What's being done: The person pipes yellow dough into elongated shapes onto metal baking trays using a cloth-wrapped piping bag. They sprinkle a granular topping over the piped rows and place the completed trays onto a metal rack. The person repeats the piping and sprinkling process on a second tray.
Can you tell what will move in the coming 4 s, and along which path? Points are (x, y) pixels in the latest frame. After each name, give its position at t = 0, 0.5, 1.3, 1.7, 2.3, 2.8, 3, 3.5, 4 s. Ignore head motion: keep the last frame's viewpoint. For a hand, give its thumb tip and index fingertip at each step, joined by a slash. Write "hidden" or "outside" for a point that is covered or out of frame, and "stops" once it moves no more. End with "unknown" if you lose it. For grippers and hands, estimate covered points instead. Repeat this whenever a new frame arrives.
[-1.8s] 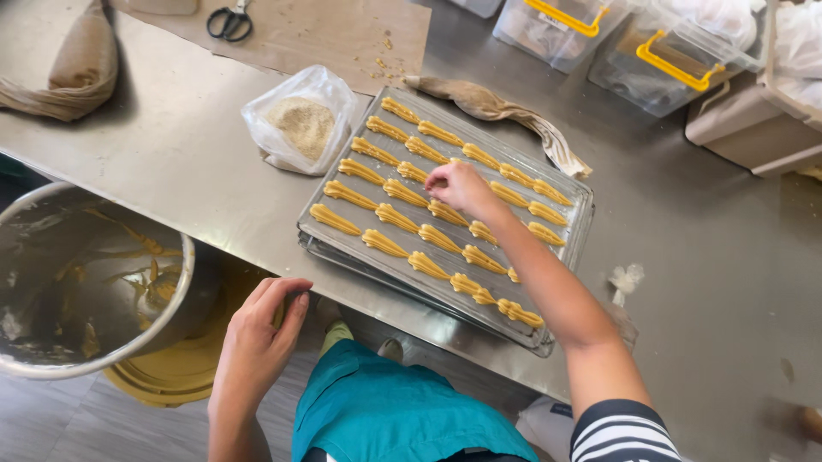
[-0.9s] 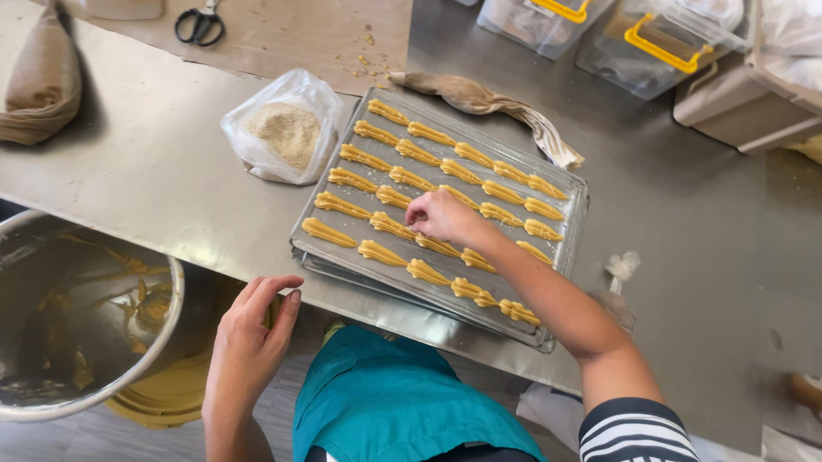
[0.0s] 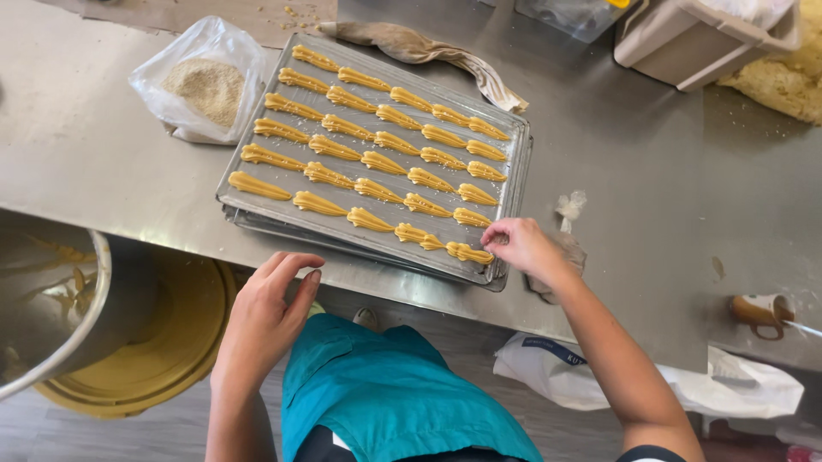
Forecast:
metal baking tray with piped dough: (378, 157) (378, 157) (378, 157) (378, 157) (378, 157) (378, 157) (377, 158) (376, 167) (406, 202)
left hand: (316, 274)/(319, 261) (255, 308)/(257, 293) (120, 289)/(121, 274) (121, 252)/(122, 240) (198, 201)/(196, 188) (212, 193)/(213, 189) (210, 192)/(211, 192) (215, 223)/(223, 230) (274, 313)/(280, 300)
right hand: (489, 248)/(486, 240) (382, 225)/(373, 220) (235, 181)/(228, 177) (205, 81)/(199, 76) (204, 60)/(188, 57) (330, 119)/(329, 115) (383, 156)/(392, 159) (498, 207)/(494, 200) (535, 229)/(535, 207)

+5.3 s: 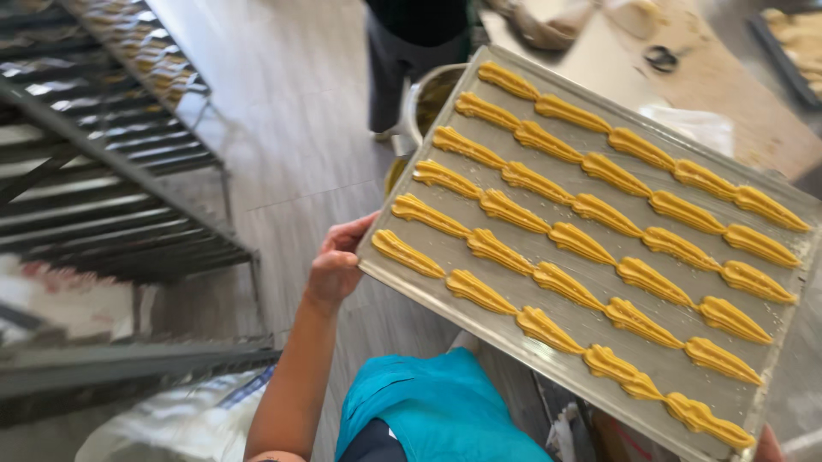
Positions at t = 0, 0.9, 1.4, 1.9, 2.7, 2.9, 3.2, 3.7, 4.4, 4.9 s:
metal baking tray with piped dough: (588, 244) (385, 130) (442, 151) (437, 139) (62, 75) outside outside outside hidden hidden
left hand: (351, 260)/(384, 214) outside/(68, 223) (206, 267)/(234, 210) (217, 261)/(230, 217) (294, 273)/(304, 266) (295, 276)/(302, 270) (268, 296)/(274, 289) (257, 247)/(264, 242) (267, 256)/(254, 227) (415, 336)/(419, 324)
right hand: (757, 416)/(751, 401) (566, 211)/(549, 184) (596, 211)/(566, 169) (610, 196)/(557, 154) (270, 200)/(244, 181) (105, 177)/(88, 162) (19, 92)/(23, 93) (169, 112)/(158, 103) (361, 245)/(354, 239) (485, 400)/(484, 392)

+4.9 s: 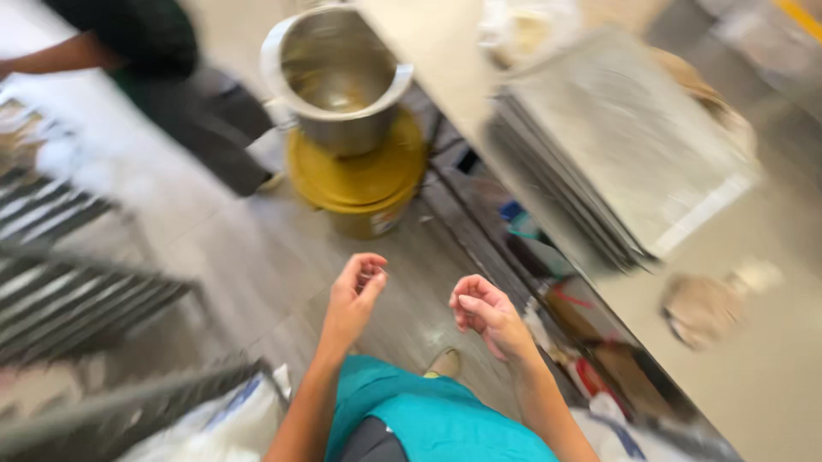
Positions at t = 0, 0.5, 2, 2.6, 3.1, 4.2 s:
beige cloth piping bag: (687, 83) (687, 83) (704, 31) outside outside (704, 6)
left hand: (384, 273)/(383, 261) (541, 285)/(544, 276) (601, 76)/(600, 77) (807, 67)/outside (760, 77)/(803, 30) (653, 63)/(671, 41)
right hand: (465, 299)/(462, 294) (607, 318)/(591, 321) (743, 26)/(727, 28) outside outside (774, 57)/(726, 65)

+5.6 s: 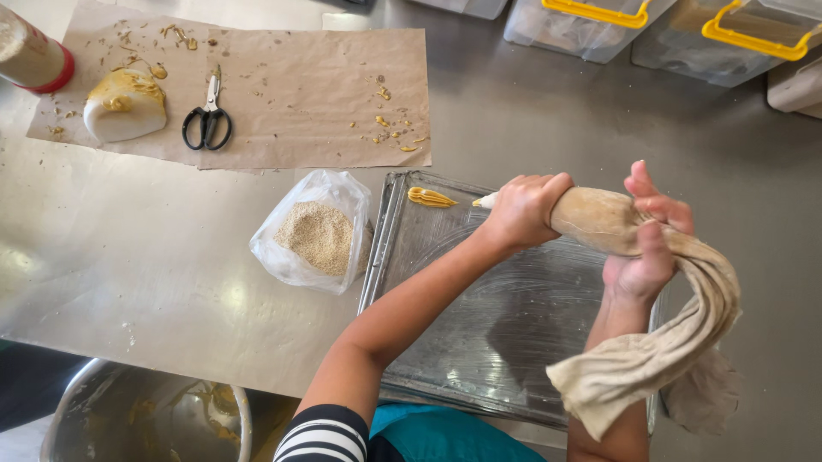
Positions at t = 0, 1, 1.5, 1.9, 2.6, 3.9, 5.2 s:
beige cloth piping bag: (604, 221) (612, 227) (638, 236) (675, 252) (746, 271) (543, 224) (603, 252)
left hand: (569, 217)/(564, 194) (584, 226)/(581, 204) (611, 235)/(603, 215) (645, 248)/(641, 228) (713, 265)/(709, 246) (520, 221)/(514, 205) (589, 253)/(580, 233)
right hand: (692, 219)/(650, 234) (707, 217)/(666, 247) (740, 228)/(694, 258) (788, 251)/(735, 277) outside/(816, 306) (631, 205)/(594, 239) (696, 243)/(656, 274)

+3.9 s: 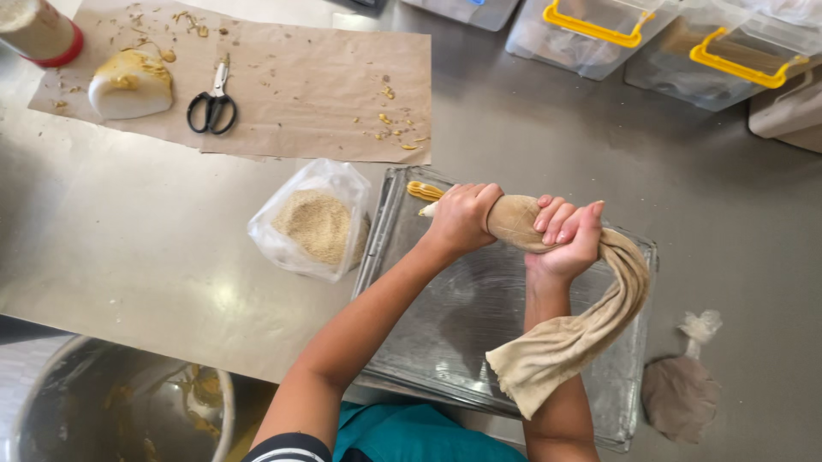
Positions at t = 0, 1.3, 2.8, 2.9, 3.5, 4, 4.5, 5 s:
beige cloth piping bag: (524, 223) (580, 255) (657, 281) (668, 285) (749, 306) (727, 306) outside (538, 252)
left hand: (502, 220)/(497, 203) (568, 258)/(560, 237) (639, 283)/(635, 261) (647, 289)/(643, 266) (726, 303)/(725, 282) (714, 310)/(706, 288) (793, 322)/(792, 297) (531, 250)/(517, 238)
right hand: (607, 207)/(571, 239) (666, 249)/(628, 277) (777, 289)/(717, 305) (789, 294)/(727, 312) outside/(802, 334) outside/(780, 335) outside (606, 234)/(579, 266)

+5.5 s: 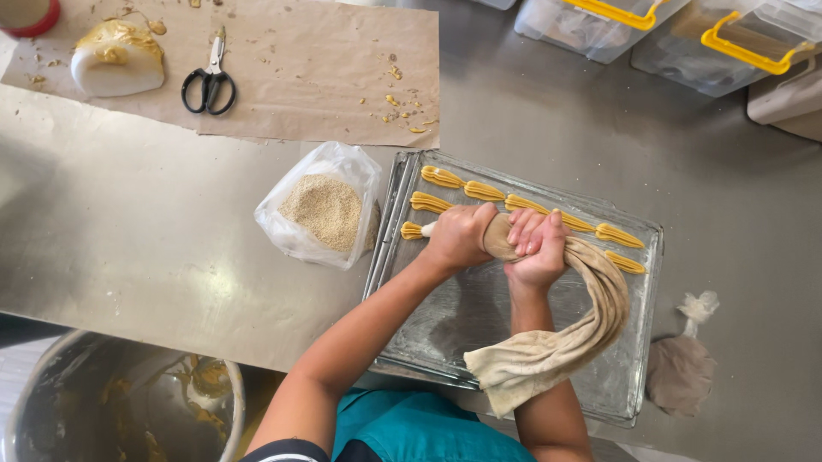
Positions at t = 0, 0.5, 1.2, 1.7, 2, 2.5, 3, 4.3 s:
beige cloth piping bag: (503, 236) (564, 254) (621, 277) (662, 289) (696, 298) (676, 298) (746, 307) (763, 316)
left hand: (507, 239)/(489, 221) (558, 256)/(547, 236) (617, 280)/(606, 261) (658, 295)/(648, 272) (685, 295)/(681, 278) (671, 299)/(657, 282) (745, 304)/(730, 286) (757, 303)/(745, 286)
right hand: (561, 216)/(540, 250) (641, 244)/(607, 271) (706, 267)/(666, 292) (748, 285)/(707, 311) (820, 313)/(748, 326) (777, 295)/(723, 314) outside/(779, 320) outside/(796, 335)

